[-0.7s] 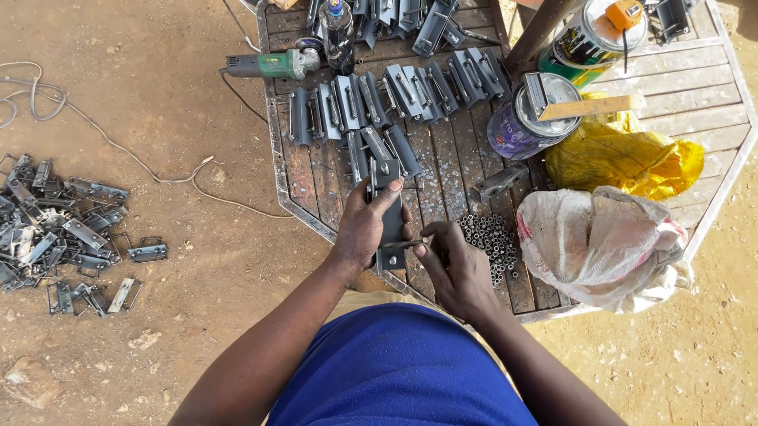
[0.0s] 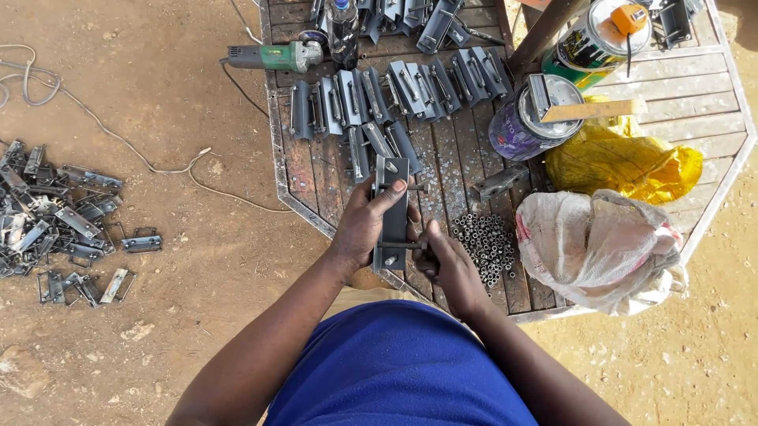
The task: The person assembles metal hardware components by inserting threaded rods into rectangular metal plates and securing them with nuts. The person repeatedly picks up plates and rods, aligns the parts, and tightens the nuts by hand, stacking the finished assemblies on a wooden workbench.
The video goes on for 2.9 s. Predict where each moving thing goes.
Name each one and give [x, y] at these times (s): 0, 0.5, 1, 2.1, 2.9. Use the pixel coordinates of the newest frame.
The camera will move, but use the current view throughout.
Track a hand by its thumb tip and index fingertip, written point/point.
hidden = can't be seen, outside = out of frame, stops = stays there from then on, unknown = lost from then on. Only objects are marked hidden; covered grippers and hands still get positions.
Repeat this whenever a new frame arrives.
dark rectangular metal plate assembly: [391, 214] [397, 202] [413, 231] stops
short metal rod: [403, 245] [466, 220] [461, 208] hidden hidden
left hand: [402, 181]/[411, 181] [422, 190]/[405, 177] [398, 180]/[413, 185] [411, 186]/[420, 196] [415, 184]/[417, 195]
right hand: [437, 227]/[419, 253] [464, 223]/[455, 208] [461, 209]/[454, 190] [455, 196]/[443, 216] [458, 202]/[452, 221]

